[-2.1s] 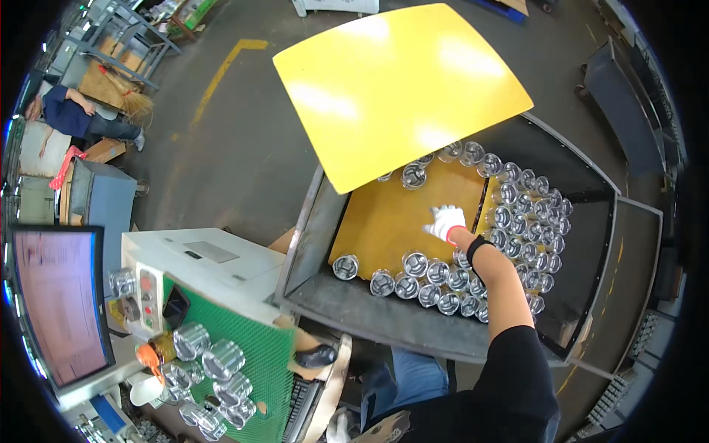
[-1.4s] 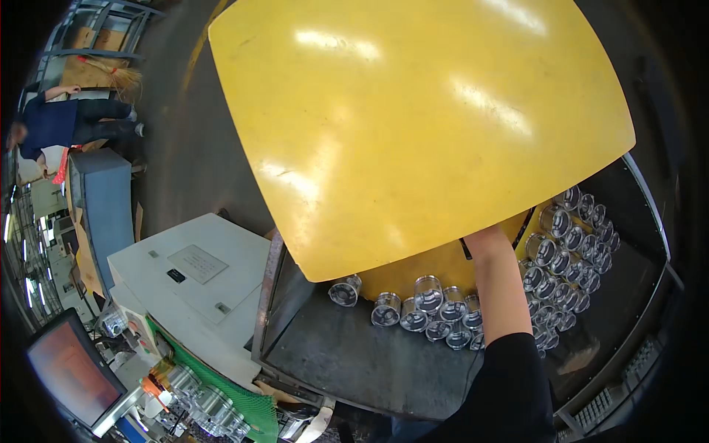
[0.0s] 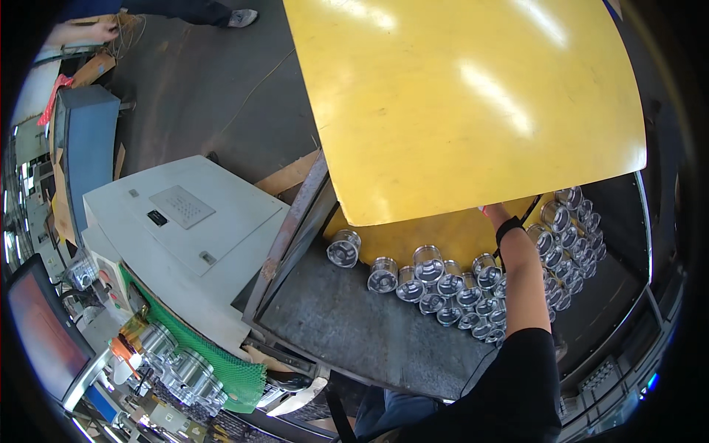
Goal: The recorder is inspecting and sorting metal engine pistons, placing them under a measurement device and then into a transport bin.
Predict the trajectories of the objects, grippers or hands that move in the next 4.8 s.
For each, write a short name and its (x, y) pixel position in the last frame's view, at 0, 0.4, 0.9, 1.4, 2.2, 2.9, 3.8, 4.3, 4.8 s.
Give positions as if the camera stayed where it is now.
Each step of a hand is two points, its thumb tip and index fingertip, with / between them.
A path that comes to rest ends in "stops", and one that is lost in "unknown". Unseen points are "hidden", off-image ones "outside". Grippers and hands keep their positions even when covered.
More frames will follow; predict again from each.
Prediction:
silver metal piston: hidden hidden (184, 390) (184, 390) (184, 390) (184, 390) (181, 416) (275, 436) (257, 432)
silver metal piston: hidden (471, 233) (492, 359) (285, 430) (252, 401) (225, 436) (211, 405) (186, 378) (184, 392)
silver metal piston: hidden (452, 236) (440, 363) (253, 434) (222, 414) stops
silver metal piston: hidden (466, 206) (497, 363) (244, 429) (216, 409) stops
left hand: (343, 413)/(344, 410) (343, 430)/(346, 424) (320, 420)/(324, 412) (277, 407)/(288, 393) (251, 396)/(260, 392) outside/(214, 432) (191, 413)/(172, 405) (271, 436)/(270, 425) (259, 432)/(254, 417)
right hand: (476, 174)/(484, 166) (460, 220)/(468, 197) (482, 359)/(470, 338) (268, 427)/(259, 421) (252, 416)/(246, 413) (223, 439)/(225, 426) (178, 400)/(177, 379) (189, 384)/(174, 376) (197, 409)/(185, 405)

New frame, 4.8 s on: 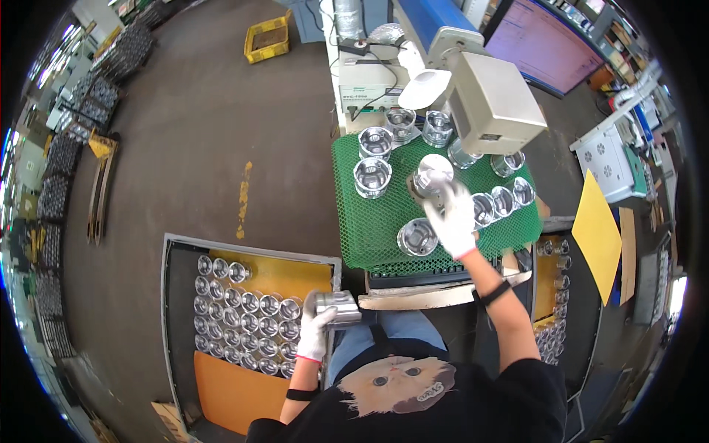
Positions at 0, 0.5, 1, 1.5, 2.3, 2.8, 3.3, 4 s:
silver metal piston: (337, 309) (395, 310) (378, 306) (363, 275) (372, 213) stops
silver metal piston: (418, 237) (418, 237) (418, 237) (418, 237) (418, 237) (414, 266) (339, 312) (449, 280)
left hand: (334, 312)/(319, 291) (399, 324)/(391, 276) (349, 278)/(378, 269) (334, 300)/(340, 291) (351, 286)/(354, 279) (329, 309)/(333, 302) (322, 302)/(333, 281) (443, 301)/(433, 287)
right hand: (428, 201)/(436, 183) (413, 284)/(388, 289) (397, 272)/(374, 278) (365, 279)/(374, 270) (412, 295)/(415, 288) (411, 275)/(413, 271) (364, 304)/(354, 293) (452, 255)/(439, 262)

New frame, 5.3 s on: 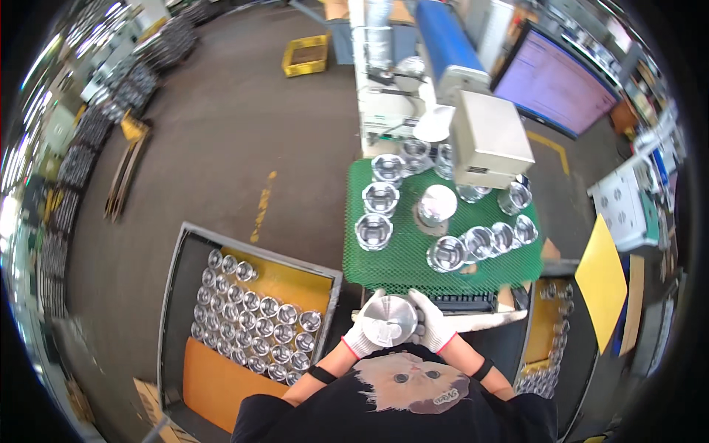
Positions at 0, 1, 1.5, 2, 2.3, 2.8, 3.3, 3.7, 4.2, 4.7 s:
silver metal piston: (436, 206) (436, 206) (436, 206) (436, 206) (429, 201) (371, 253) (315, 352) (331, 332) (347, 322) (414, 321)
silver metal piston: (389, 320) (394, 314) (388, 298) (445, 294) (477, 287) (439, 205) (438, 202) (432, 207) (438, 204) (438, 204)
left hand: (376, 289)/(411, 300) (375, 281)/(410, 292) (365, 268)/(402, 276) (391, 256)/(384, 248) (443, 222)/(440, 193) (372, 261)/(351, 235) (308, 348)/(298, 337) (323, 333)/(313, 317) (346, 322)/(335, 303) (418, 335)/(414, 287)
right hand: (415, 289)/(395, 304) (418, 284)/(401, 291) (413, 303)/(415, 268) (467, 284)/(450, 274) (505, 265)/(479, 265) (430, 217)/(441, 192) (428, 208)/(444, 183) (425, 213)/(430, 186) (426, 224)/(433, 207) (433, 298)/(409, 299)

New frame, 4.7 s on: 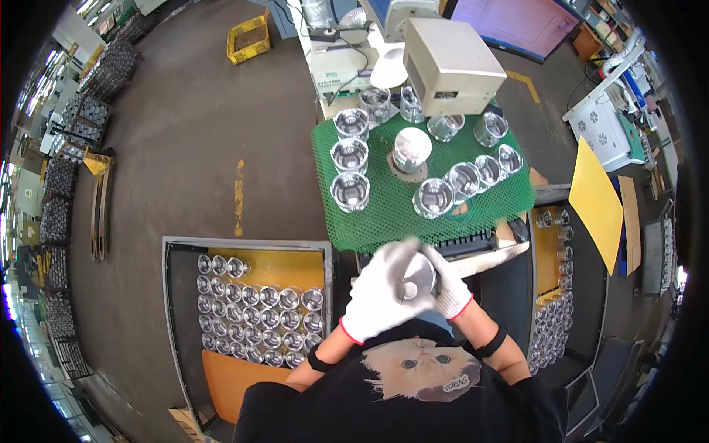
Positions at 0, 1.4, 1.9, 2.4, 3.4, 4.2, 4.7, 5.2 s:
silver metal piston: (414, 277) (406, 295) (389, 270) (382, 215) stops
silver metal piston: (433, 197) (433, 197) (433, 197) (433, 197) (356, 297) (406, 268) (390, 270) (375, 271)
left hand: (423, 291)/(405, 240) (375, 263)/(404, 254) (370, 274)/(377, 280) (373, 242)/(384, 240) (339, 269)/(359, 263) (393, 251)/(405, 247) (388, 222)/(403, 225) (402, 273)/(399, 264)
right hand: (428, 247)/(403, 254) (420, 266)/(405, 261) (388, 273)/(393, 265) (378, 235)/(376, 224) (373, 305)/(371, 293) (397, 263)/(390, 236) (406, 239)/(404, 210) (399, 238)/(380, 232)

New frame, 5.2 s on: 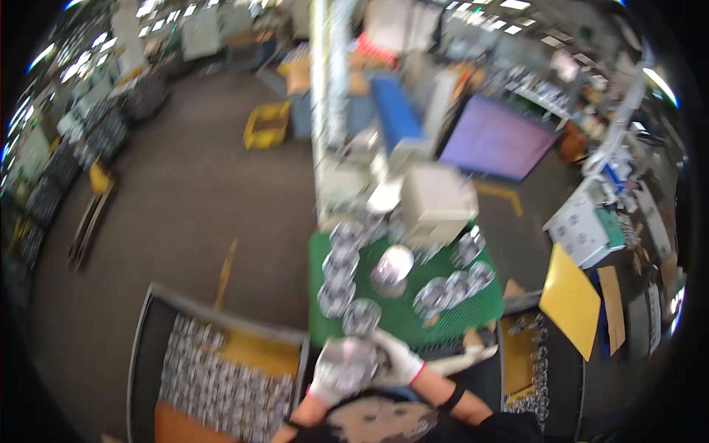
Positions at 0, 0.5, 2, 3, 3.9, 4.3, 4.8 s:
silver metal piston: (392, 268) (392, 268) (392, 268) (294, 337) (332, 378) (363, 383) (358, 358)
silver metal piston: (348, 364) (355, 369) (414, 338) (388, 267) stops
left hand: (371, 370)/(369, 363) (330, 348)/(366, 351) (298, 323)/(304, 326) (292, 337)/(275, 319) (321, 370)/(330, 362) (337, 365)/(355, 365) (345, 340)/(362, 341)
right hand: (372, 340)/(356, 334) (373, 337)/(357, 351) (433, 316)/(408, 320) (379, 275)/(388, 250) (386, 330)/(388, 311) (372, 382)/(370, 371) (357, 343)/(337, 319)

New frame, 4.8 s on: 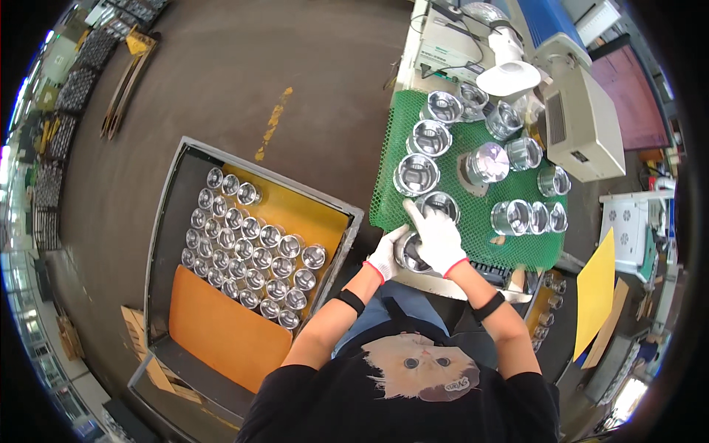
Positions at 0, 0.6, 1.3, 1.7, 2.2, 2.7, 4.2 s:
silver metal piston: (417, 175) (419, 172) (465, 249) (436, 256) (296, 276) (276, 238) (232, 304)
silver metal piston: (439, 209) (448, 203) (497, 265) (476, 256) (325, 261) (294, 226) (236, 346)
silver metal piston: (413, 251) (406, 216) (461, 293) (448, 299) (337, 300) (305, 257) (251, 323)
silver metal piston: (429, 140) (429, 140) (419, 140) (355, 244) (262, 372) (254, 359) (255, 365)
left hand: (404, 225)/(421, 232) (343, 249)/(361, 249) (423, 160)/(419, 155) (359, 252)/(349, 250) (266, 373)/(269, 370) (265, 363)/(265, 357) (268, 372)/(269, 369)
right hand: (420, 236)/(409, 201) (422, 208)/(423, 174) (465, 283)/(464, 263) (450, 284)/(441, 263) (342, 275)/(322, 268) (308, 241)/(292, 229) (258, 313)/(255, 314)

